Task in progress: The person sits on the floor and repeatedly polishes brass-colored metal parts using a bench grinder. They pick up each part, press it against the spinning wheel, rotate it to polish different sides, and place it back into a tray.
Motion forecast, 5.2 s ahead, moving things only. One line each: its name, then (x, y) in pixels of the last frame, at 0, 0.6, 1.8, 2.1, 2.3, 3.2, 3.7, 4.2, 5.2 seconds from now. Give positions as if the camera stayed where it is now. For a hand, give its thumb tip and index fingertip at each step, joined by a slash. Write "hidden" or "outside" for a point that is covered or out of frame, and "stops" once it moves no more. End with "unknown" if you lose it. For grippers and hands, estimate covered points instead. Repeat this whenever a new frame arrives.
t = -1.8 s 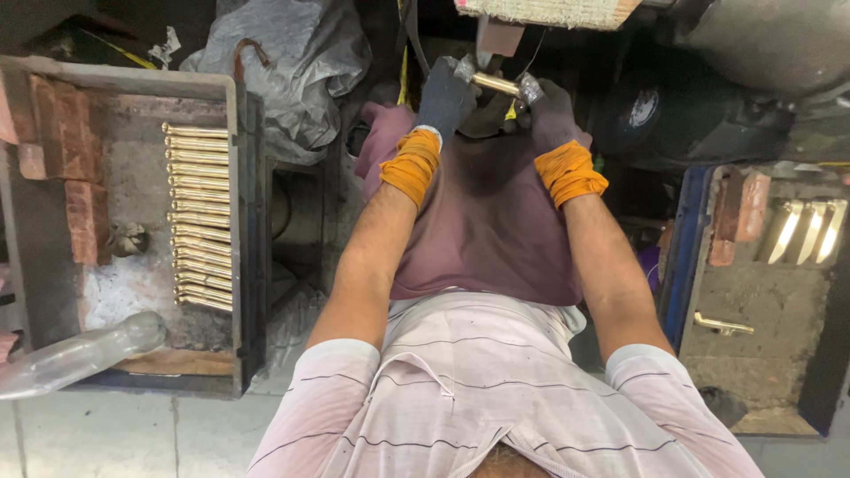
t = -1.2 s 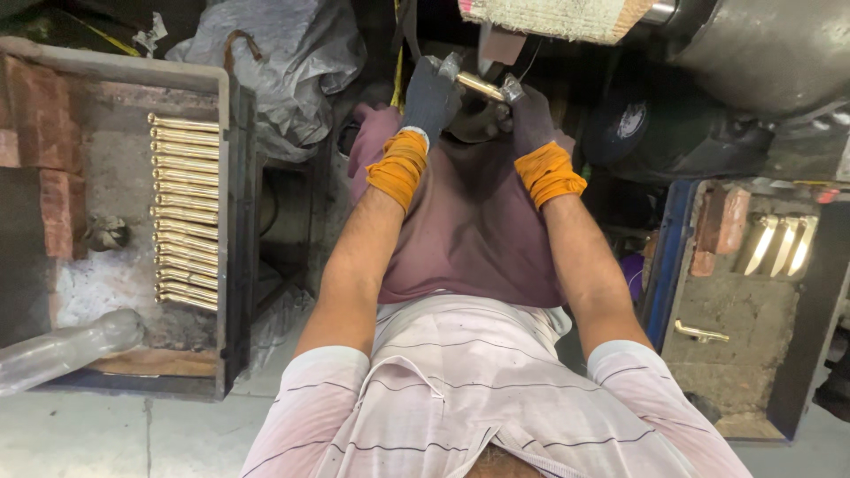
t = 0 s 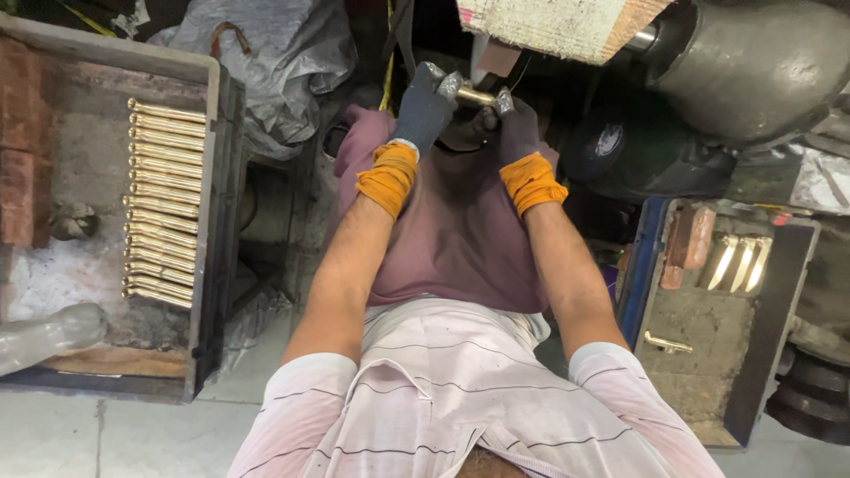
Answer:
brass lever handle: (477, 97) (481, 95) (477, 99) (481, 99) (484, 102) (495, 154) (511, 162) (539, 167) (467, 101)
reddish-brown polishing compound bar: (697, 236) (697, 236) (697, 236) (697, 236) (697, 236) (697, 236) (697, 236) (697, 236) (582, 185)
left hand: (457, 77)/(444, 82) (447, 66)/(442, 73) (454, 72)/(444, 79) (456, 73)/(448, 78) (464, 93)/(450, 88) (456, 120)/(456, 122) (489, 153)/(489, 111) (511, 177)/(522, 147) (449, 92)/(454, 86)
right hand: (503, 90)/(493, 104) (496, 108)/(501, 91) (504, 95)/(495, 106) (508, 93)/(498, 105) (513, 93)/(500, 104) (517, 178)/(533, 149) (505, 188)/(485, 162) (545, 179)/(522, 164) (586, 170)/(610, 147)

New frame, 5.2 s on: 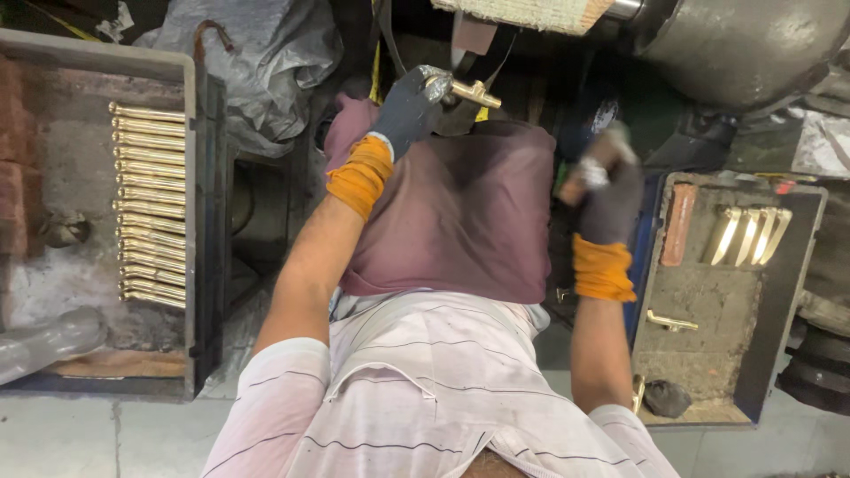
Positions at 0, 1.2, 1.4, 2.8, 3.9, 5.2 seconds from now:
brass lever handle: (465, 90) (467, 87) (476, 96) (480, 92) (461, 91) (481, 75)
reddish-brown polishing compound bar: (584, 173) (575, 124) (655, 166) (706, 214) stops
left hand: (446, 82)/(451, 76) (440, 89)/(442, 72) (450, 99)/(455, 74) (456, 87)/(460, 80) (443, 84)/(446, 71) (460, 72)/(459, 59)
right hand: (588, 158)/(612, 133) (563, 123)/(588, 99) (639, 157)/(671, 139) (505, 107)/(499, 96) (479, 103)/(470, 86) (503, 87)/(498, 74)

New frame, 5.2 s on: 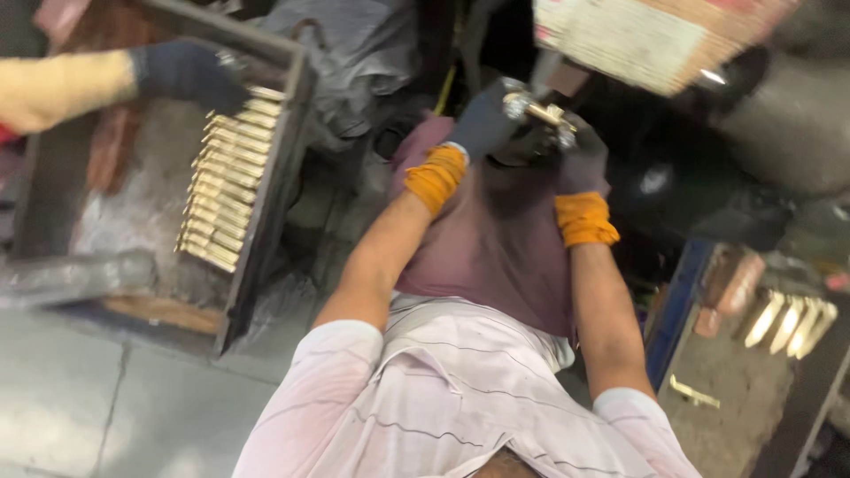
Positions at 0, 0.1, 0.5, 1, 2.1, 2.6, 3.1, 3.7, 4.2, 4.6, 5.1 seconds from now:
brass lever handle: (543, 116) (541, 117) (531, 117) (525, 116) (534, 117) (527, 113) (523, 105) (535, 141) (528, 126) (532, 126) (524, 118)
left hand: (526, 109)/(526, 97) (525, 99)/(524, 98) (513, 119)/(511, 98) (504, 114)/(504, 93) (528, 77)/(525, 64) (516, 71)/(501, 72) (509, 68)/(494, 69) (515, 166)/(513, 156) (525, 143)/(521, 150) (523, 149)/(517, 144) (492, 91)/(498, 93)
right hand: (562, 131)/(559, 117) (564, 129)/(557, 119) (560, 126)/(552, 124) (553, 124)/(543, 126) (540, 147)/(549, 143) (555, 139)/(553, 136) (544, 132)/(537, 128) (572, 133)/(572, 112) (555, 109)/(547, 105) (565, 105)/(564, 94) (557, 129)/(562, 112)

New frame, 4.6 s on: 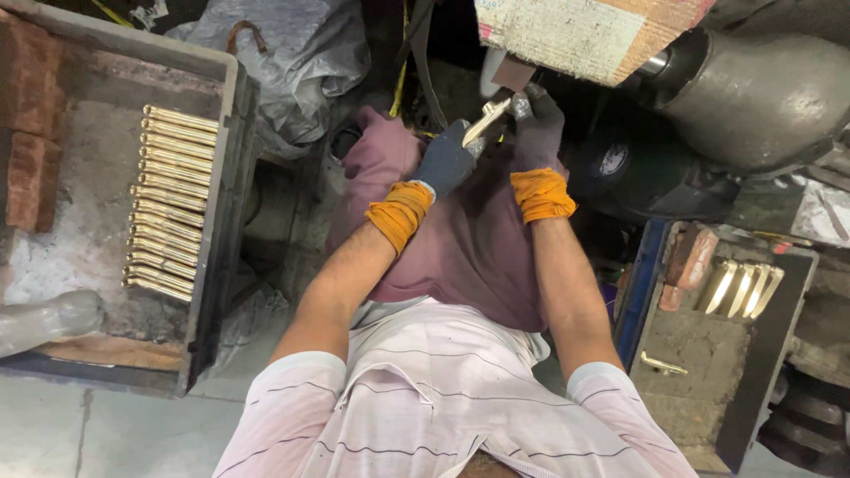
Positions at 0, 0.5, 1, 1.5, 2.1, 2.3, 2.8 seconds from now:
brass lever handle: (487, 118) (477, 112) (479, 104) (481, 108) (476, 106) (469, 102) (478, 110)
left hand: (480, 142)/(475, 137) (442, 87)/(449, 88) (446, 70)/(451, 88) (462, 91)/(452, 95) (454, 96)/(457, 83) (447, 105)/(451, 89) (464, 102)/(460, 97)
right hand: (517, 95)/(515, 83) (511, 122)/(514, 104) (507, 120)/(513, 105) (510, 123)/(509, 117) (485, 115)/(478, 111) (491, 116)/(483, 111) (494, 115)/(483, 113)

